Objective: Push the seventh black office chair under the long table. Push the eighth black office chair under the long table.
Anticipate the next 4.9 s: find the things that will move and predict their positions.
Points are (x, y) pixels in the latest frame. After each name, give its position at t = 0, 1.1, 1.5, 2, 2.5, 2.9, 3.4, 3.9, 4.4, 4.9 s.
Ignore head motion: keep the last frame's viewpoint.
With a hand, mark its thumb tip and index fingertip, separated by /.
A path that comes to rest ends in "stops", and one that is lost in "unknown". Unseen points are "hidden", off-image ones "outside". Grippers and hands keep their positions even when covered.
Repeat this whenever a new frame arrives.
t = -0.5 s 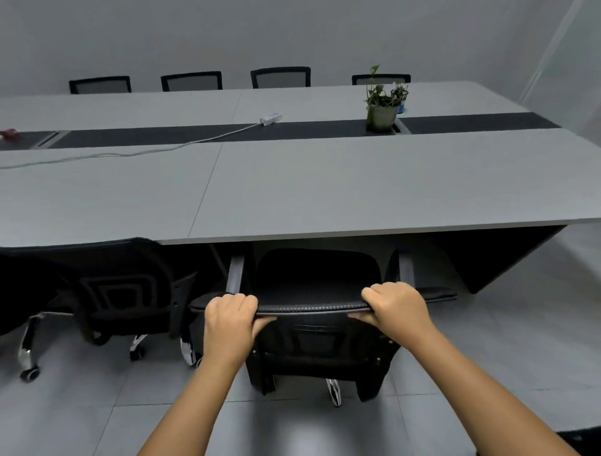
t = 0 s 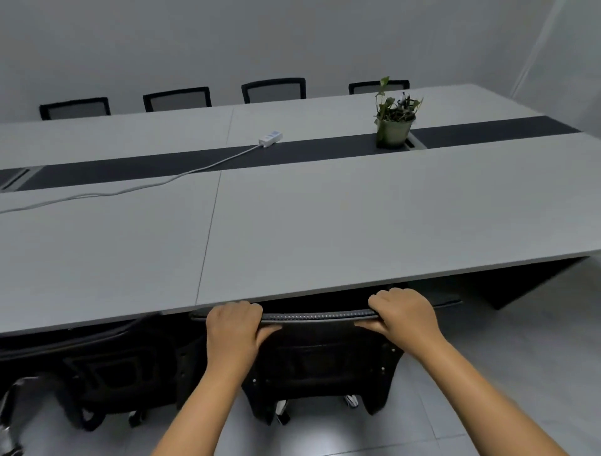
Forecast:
black mesh office chair: (319, 350) (333, 321) stops
left hand: (285, 314)/(251, 325) (348, 353)/(363, 336) outside/(433, 448) outside outside outside outside unknown
right hand: (351, 316)/(383, 315) (403, 352)/(413, 328) outside outside outside outside unknown

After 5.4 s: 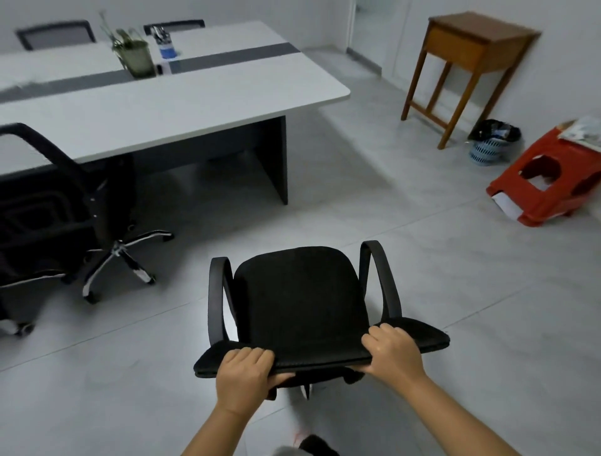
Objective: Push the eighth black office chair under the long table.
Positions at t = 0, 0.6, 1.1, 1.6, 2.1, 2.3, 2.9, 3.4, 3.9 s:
black mesh office chair: (305, 315) (301, 253) (293, 226) (277, 203) (253, 192) (244, 190) (237, 191) (231, 188) (234, 180)
left hand: (294, 353)/(263, 365) (291, 240)/(270, 260) (307, 191)/(290, 215) (289, 156)/(276, 182) (242, 145)/(228, 160) (220, 143)/(205, 165) (225, 140)/(213, 163) (209, 138)/(196, 150) (199, 122)/(188, 139)
right hand: (344, 356)/(371, 353) (325, 246)/(349, 245) (333, 193)/(347, 189) (312, 161)/(324, 157) (271, 151)/(286, 149) (249, 157)/(265, 153) (258, 162)/(269, 145) (238, 145)/(255, 143) (225, 123)/(246, 130)

